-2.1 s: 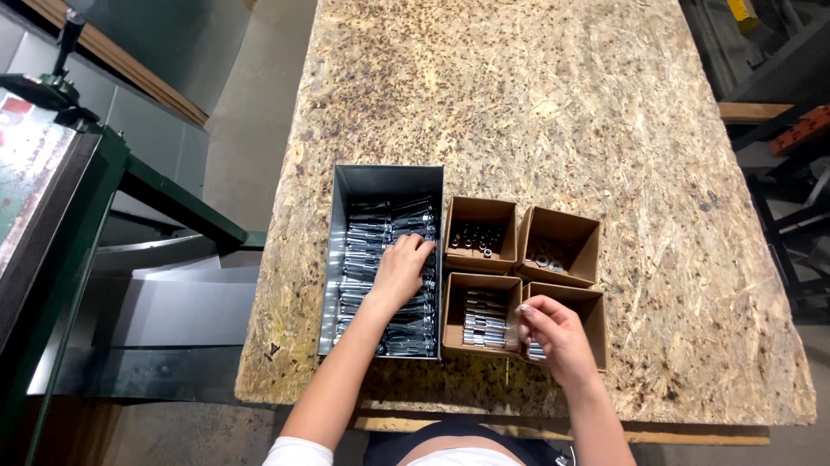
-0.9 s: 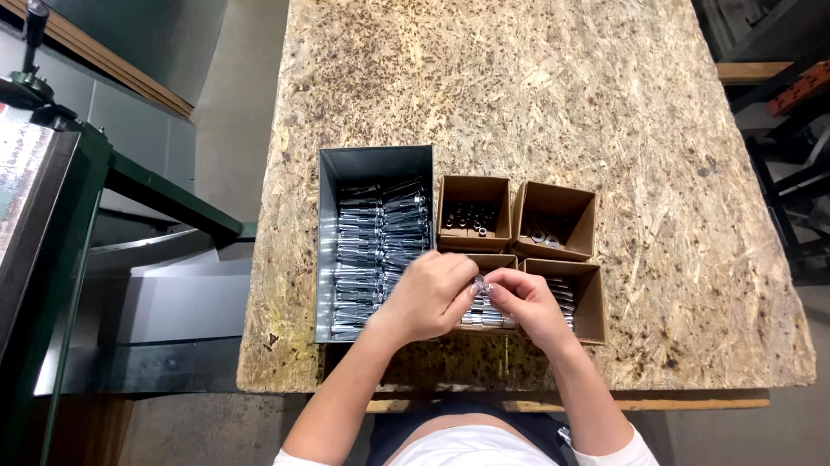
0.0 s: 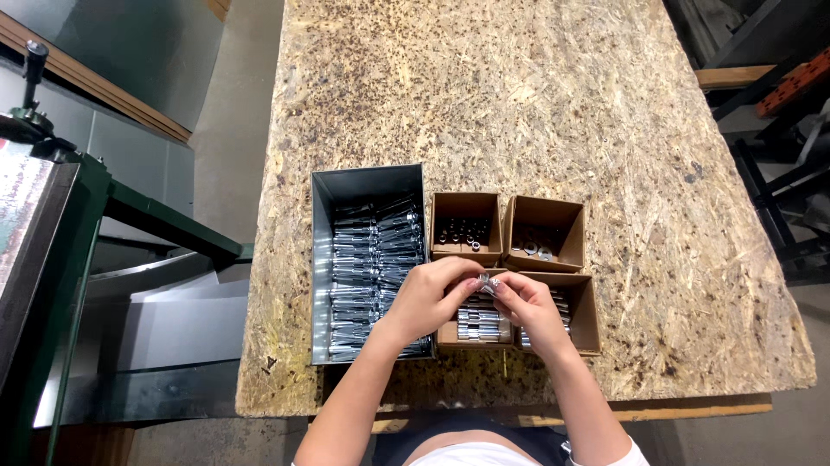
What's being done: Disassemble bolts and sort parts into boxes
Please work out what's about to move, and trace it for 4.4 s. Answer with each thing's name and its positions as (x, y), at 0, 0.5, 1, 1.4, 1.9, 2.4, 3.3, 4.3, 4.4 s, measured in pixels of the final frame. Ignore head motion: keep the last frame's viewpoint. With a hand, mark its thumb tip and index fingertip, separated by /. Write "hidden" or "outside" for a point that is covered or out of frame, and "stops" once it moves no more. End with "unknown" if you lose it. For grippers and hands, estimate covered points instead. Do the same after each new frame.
steel anchor bolt: (488, 285) (489, 279) (497, 276) (493, 272) (491, 275) (497, 256) (549, 250) (561, 244) (578, 241)
small hex nut: (484, 278) (482, 274) (492, 268) (485, 260) (477, 249) hidden hidden hidden hidden
flat steel washer: (486, 282) (486, 277) (494, 272) (490, 269) (489, 272) (493, 254) (544, 244) (546, 219) (542, 210)
steel anchor sleeve: hidden hidden hidden hidden hidden hidden hidden (561, 244) (577, 240)
left hand: (477, 280)/(486, 268) (480, 274)/(481, 261) (492, 268)/(493, 260) (489, 239)/(466, 267) (487, 251)/(465, 269) (480, 217)/(468, 241) (474, 236)/(471, 233) (549, 237)/(552, 216) (550, 226)/(551, 205)
right hand: (493, 280)/(483, 287) (495, 276)/(485, 284) (501, 272)/(490, 281) (495, 269)/(485, 274) (494, 270)/(483, 276) (501, 255)/(492, 258) (556, 249)/(542, 249) (566, 252)/(553, 246) (584, 251)/(572, 243)

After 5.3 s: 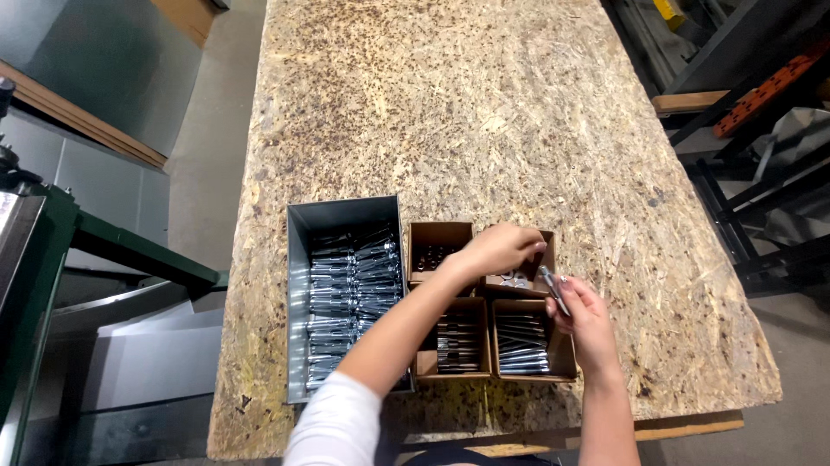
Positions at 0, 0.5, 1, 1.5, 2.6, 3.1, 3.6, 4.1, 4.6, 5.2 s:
steel anchor bolt: (555, 293) (477, 320) (525, 309) (536, 308) hidden hidden hidden hidden hidden hidden
steel anchor bolt: hidden hidden hidden hidden hidden hidden (388, 252) (399, 291) (445, 314) (451, 310)
small hex nut: hidden hidden hidden hidden hidden hidden hidden (388, 285) (438, 305) (442, 305)
steel anchor sleeve: hidden hidden hidden hidden hidden hidden hidden (401, 292) (447, 316) hidden
left hand: (531, 256)/(533, 258) (463, 321)/(461, 311) (449, 344)/(450, 345) (451, 349)/(451, 345) (357, 319)/(346, 336) (369, 296)/(370, 284) (389, 277)/(393, 268) (395, 292)/(391, 274) (434, 309)/(438, 302) (433, 303)/(442, 295)
right hand: (565, 285)/(551, 277) (475, 293)/(462, 295) (536, 305)/(527, 305) (534, 320)/(532, 305) (531, 335)/(527, 335) (498, 313)/(494, 309) (496, 300)/(492, 300) (435, 329)/(433, 289) (451, 316)/(435, 315) (456, 309)/(447, 304)

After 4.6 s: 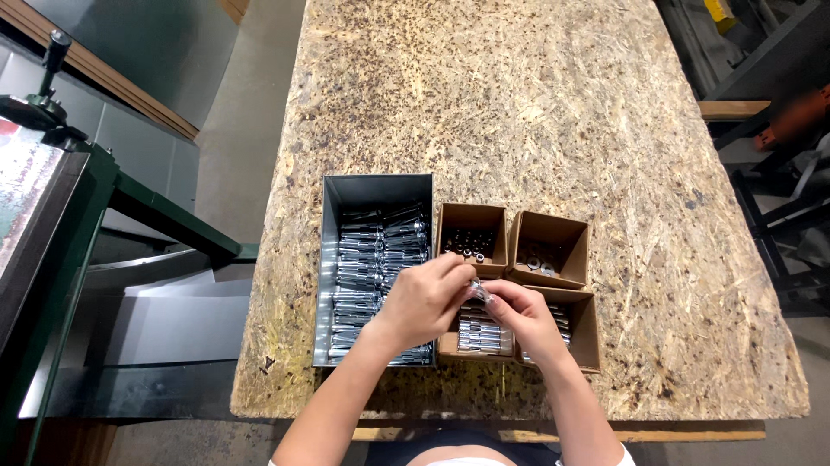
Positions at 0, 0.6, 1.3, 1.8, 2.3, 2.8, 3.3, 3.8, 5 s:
steel anchor bolt: (481, 293) (487, 290) (490, 290) (486, 296) (498, 272) (526, 261) (547, 262) (556, 255) (543, 289)
flat steel washer: (477, 287) (481, 288) (483, 285) (484, 293) (494, 266) (520, 255) (539, 255) (553, 245) hidden
steel anchor sleeve: (484, 295) hidden hidden hidden hidden hidden hidden hidden (530, 280)
left hand: (473, 286)/(476, 280) (472, 281)/(482, 273) (474, 283)/(486, 263) (484, 264)/(464, 286) (488, 260)/(493, 255) (486, 226)/(473, 227) (492, 254)/(486, 246) (553, 251)/(566, 231) (525, 285)/(529, 275)
right hand: (486, 296)/(470, 294) (490, 291)/(480, 286) (497, 290)/(481, 286) (489, 293)/(476, 290) (503, 272)/(488, 268) (531, 263)/(519, 259) (553, 265)/(538, 259) (561, 256)/(548, 250) (557, 268)/(536, 270)

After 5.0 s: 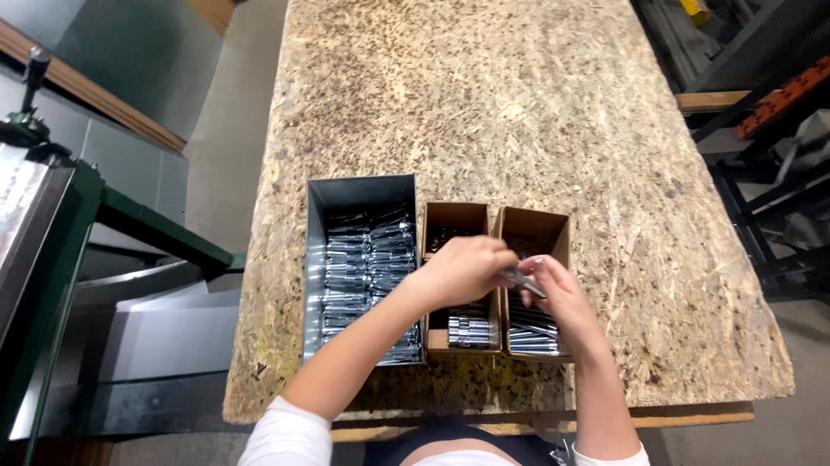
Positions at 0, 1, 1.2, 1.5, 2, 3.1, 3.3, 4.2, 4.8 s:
steel anchor bolt: (527, 283) (540, 282) (542, 288) (540, 305) hidden hidden hidden hidden hidden
steel anchor bolt: hidden hidden hidden hidden hidden (404, 233) (405, 230) (481, 281) (486, 280)
left hand: (508, 281)/(511, 271) (462, 333)/(459, 333) (467, 344)/(461, 331) (466, 335)/(462, 334) (476, 325)/(470, 319) (404, 249)/(410, 232) (403, 250)/(411, 238) (469, 272)/(468, 263) (473, 275)/(482, 264)
right hand: (539, 262)/(519, 265) (554, 285)/(544, 283) (545, 300)/(544, 286) (545, 319)/(543, 306) (535, 327)/(533, 327) (505, 289)/(502, 290) (506, 291)/(502, 294) (487, 269)/(465, 265) (491, 278)/(481, 276)

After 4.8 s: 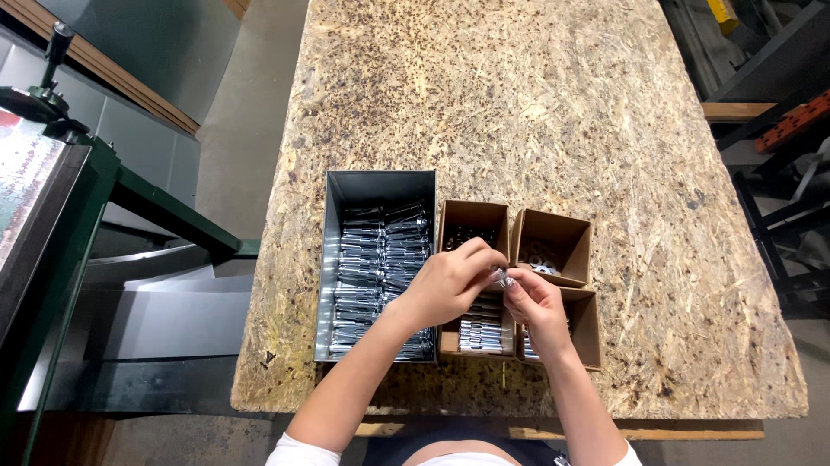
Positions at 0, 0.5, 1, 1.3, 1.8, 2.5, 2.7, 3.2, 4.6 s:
steel anchor bolt: (506, 281) (502, 283) (499, 283) (511, 271) (511, 263) (513, 261) (513, 258) (509, 256) (562, 258)
flat steel washer: (501, 277) (496, 277) (495, 282) (508, 266) (510, 261) (512, 260) (511, 257) (503, 253) (558, 240)
left hand: (494, 275)/(504, 265) (496, 263)/(490, 272) (497, 255)/(477, 275) (509, 254)/(509, 247) (510, 231)/(488, 254) (512, 231)/(491, 252) (514, 227)/(496, 249) (493, 223)/(484, 232) (559, 247)/(569, 234)
right hand: (510, 280)/(499, 276) (508, 284)/(495, 281) (502, 281)/(489, 278) (515, 270)/(503, 269) (512, 266)/(507, 261) (516, 264)/(510, 257) (515, 260)/(508, 255) (515, 259)/(506, 255) (569, 262)/(560, 258)

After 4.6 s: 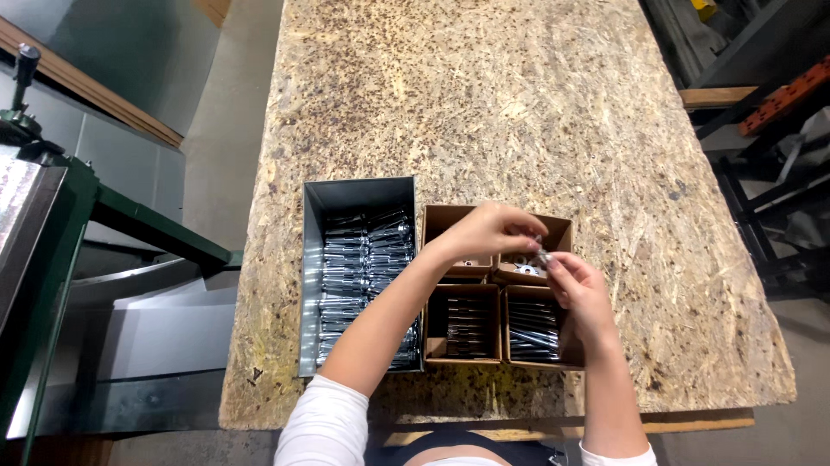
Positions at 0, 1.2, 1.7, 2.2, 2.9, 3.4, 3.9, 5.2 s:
steel anchor bolt: (545, 259) (518, 313) (564, 299) (550, 318) hidden hidden hidden hidden
steel anchor bolt: hidden hidden hidden hidden hidden hidden (399, 216) (444, 293)
left hand: (539, 249)/(549, 235) (510, 317)/(507, 299) (455, 318)/(458, 317) (462, 316)/(466, 312) (419, 312)/(415, 313) (372, 266)/(371, 252) (401, 240)/(406, 227) (437, 282)/(428, 295)
right hand: (551, 263)/(543, 259) (518, 285)/(509, 288) (573, 304)/(564, 300) (557, 334)/(553, 319) (545, 333)/(543, 335) (509, 318)/(510, 312) (487, 310)/(484, 314) (445, 297)/(441, 285)

